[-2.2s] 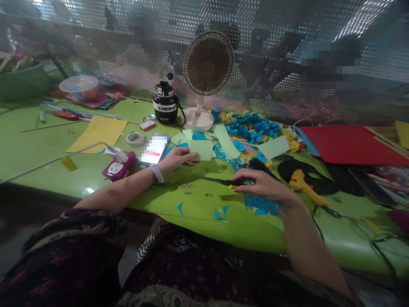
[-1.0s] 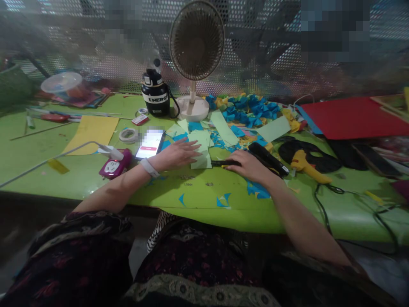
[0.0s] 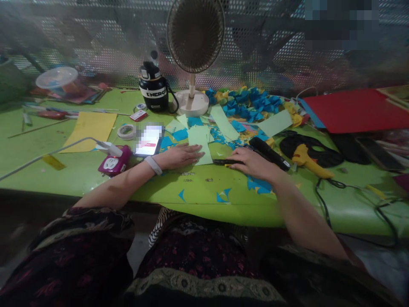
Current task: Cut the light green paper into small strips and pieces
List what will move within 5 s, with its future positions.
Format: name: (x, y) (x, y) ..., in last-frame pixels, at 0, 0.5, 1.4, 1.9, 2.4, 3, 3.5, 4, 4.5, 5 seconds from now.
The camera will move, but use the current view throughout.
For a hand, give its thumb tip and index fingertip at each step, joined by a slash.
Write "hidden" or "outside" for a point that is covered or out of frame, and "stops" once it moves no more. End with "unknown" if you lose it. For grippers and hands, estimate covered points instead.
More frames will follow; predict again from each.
yellow and black utility knife: (226, 162) (226, 165) (217, 168) (205, 178) stops
folded light green paper: (202, 150) (202, 150) (201, 149) (201, 150) (204, 148) (201, 145) (177, 115) (195, 134) (207, 142) (206, 145)
left hand: (195, 162)/(205, 155) (195, 161)/(205, 155) (196, 160)/(204, 154) (196, 160)/(205, 154) (195, 160)/(210, 150) (190, 133)/(182, 111) (172, 114)/(173, 120) (189, 128)/(183, 136) (196, 138)/(199, 142) (203, 150)/(203, 143)
right hand: (229, 165)/(222, 162) (228, 169)/(222, 166) (220, 171)/(214, 168) (216, 181)/(208, 178) (211, 160)/(212, 148) (208, 148)/(211, 139) (214, 130)/(220, 130) (214, 140)/(212, 123) (213, 146)/(218, 151) (212, 149)/(218, 155)

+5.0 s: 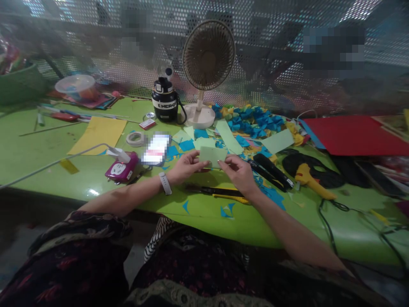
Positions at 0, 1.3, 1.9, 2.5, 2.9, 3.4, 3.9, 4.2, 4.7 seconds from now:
folded light green paper: (213, 158) (218, 170) (215, 165) (210, 171) (203, 168) (202, 169) (205, 168) (206, 168) (203, 169)
left hand: (209, 163)/(209, 156) (214, 177)/(210, 165) (212, 170)/(210, 159) (206, 165)/(200, 166) (201, 164)/(195, 164) (198, 163)/(195, 164) (200, 173)/(200, 175) (199, 175)/(205, 175) (189, 180)/(198, 180)
right hand: (218, 162)/(223, 168) (224, 156)/(226, 159) (221, 162)/(227, 169) (215, 163)/(220, 166) (203, 192)/(201, 170) (202, 198)/(199, 175) (202, 200)/(200, 176) (208, 200)/(207, 179) (209, 198)/(209, 177)

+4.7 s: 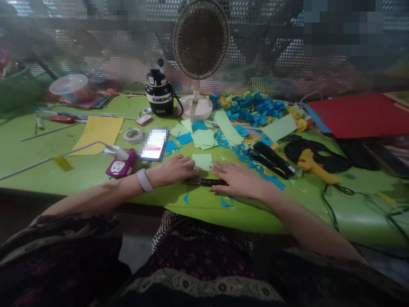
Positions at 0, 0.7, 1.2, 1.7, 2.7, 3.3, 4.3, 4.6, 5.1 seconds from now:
yellow and black utility knife: (212, 182) (212, 182) (212, 182) (212, 182) (240, 156) (237, 160) (232, 162) (232, 163) (232, 167)
left hand: (190, 173)/(198, 173) (185, 176)/(195, 177) (183, 176)/(195, 178) (199, 162)/(194, 157) (201, 163)/(198, 158) (202, 155)/(201, 158) (195, 162)/(206, 159) (199, 164)/(207, 159) (194, 160)/(207, 159)
right hand: (210, 190)/(209, 169) (199, 171)/(211, 171) (199, 177)/(214, 171) (220, 179)/(226, 174) (242, 161)/(244, 157) (237, 164)/(236, 159) (235, 166)/(233, 161) (235, 167)/(234, 163) (233, 172)/(235, 168)

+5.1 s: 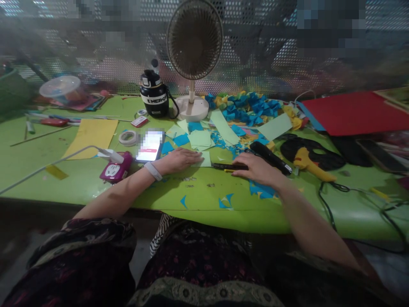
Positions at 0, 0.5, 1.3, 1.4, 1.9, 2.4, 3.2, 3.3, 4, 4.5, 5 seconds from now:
yellow and black utility knife: (229, 167) (229, 170) (219, 171) (218, 171) (212, 180) stops
folded light green paper: (204, 159) (205, 160) (202, 158) (202, 158) (205, 162) (200, 143) stops
light green paper strip: (224, 127) (224, 127) (224, 127) (224, 127) (224, 127) (224, 127) (221, 123) (220, 122) (218, 120) stops
left hand: (191, 162)/(204, 159) (194, 162)/(203, 158) (193, 158)/(203, 155) (193, 158)/(203, 155) (196, 163)/(204, 160) (195, 153)/(201, 147) (193, 148)/(195, 135) (193, 149)/(196, 136) (194, 151)/(199, 141) (196, 152)/(200, 143) (197, 154)/(201, 146)
right hand: (230, 172)/(232, 169) (228, 175)/(230, 171) (218, 176)/(219, 172) (218, 177)/(218, 173) (218, 168)/(219, 165) (207, 160)/(211, 159) (222, 131)/(226, 128) (221, 135)/(229, 130) (221, 130)/(226, 132) (219, 125)/(225, 132) (219, 124)/(224, 130)

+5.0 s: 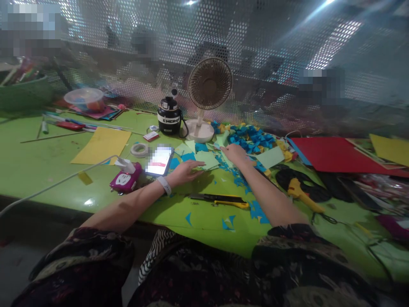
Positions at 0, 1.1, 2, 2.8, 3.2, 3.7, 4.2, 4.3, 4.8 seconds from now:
light green paper strip: (222, 143) (220, 146) (206, 169) (215, 182) (215, 182) (214, 185) (214, 186) (213, 187) (219, 186)
light green paper strip: hidden (215, 140) (227, 144) stops
left hand: (202, 172)/(206, 166) (203, 174)/(207, 165) (210, 177)/(210, 178) (218, 190)/(217, 188) (219, 188)/(213, 192) (219, 189)/(203, 193) (217, 191)/(204, 195) (217, 191)/(204, 195) (216, 197)/(212, 197)
right hand: (222, 147)/(226, 153) (223, 147)/(225, 150) (214, 187)/(213, 188) (217, 175)/(222, 164) (219, 173)/(221, 176) (222, 172)/(219, 171) (222, 174)/(215, 170) (222, 174)/(215, 174) (227, 170)/(221, 174)

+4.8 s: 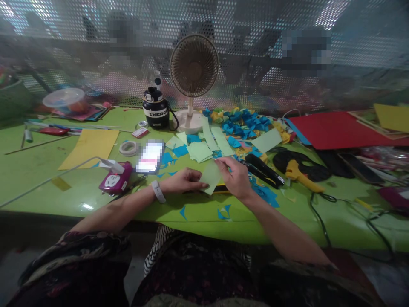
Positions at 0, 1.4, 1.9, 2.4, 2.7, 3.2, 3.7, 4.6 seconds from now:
light green paper strip: (212, 177) (204, 156) (205, 155) (204, 155) (203, 155) (207, 153) (203, 156) (192, 150)
left hand: (209, 189)/(206, 189) (204, 172)/(199, 164) (204, 173)/(201, 164) (204, 172)/(199, 162) (203, 174)/(200, 162) (197, 167)/(198, 156) (200, 169)/(195, 161) (191, 152)/(187, 158)
right hand: (217, 160)/(213, 164) (208, 167)/(215, 175) (204, 175)/(206, 176) (207, 174)/(211, 175) (206, 174)/(210, 176) (210, 172)/(214, 173) (206, 176)/(210, 179) (218, 191)/(218, 189)

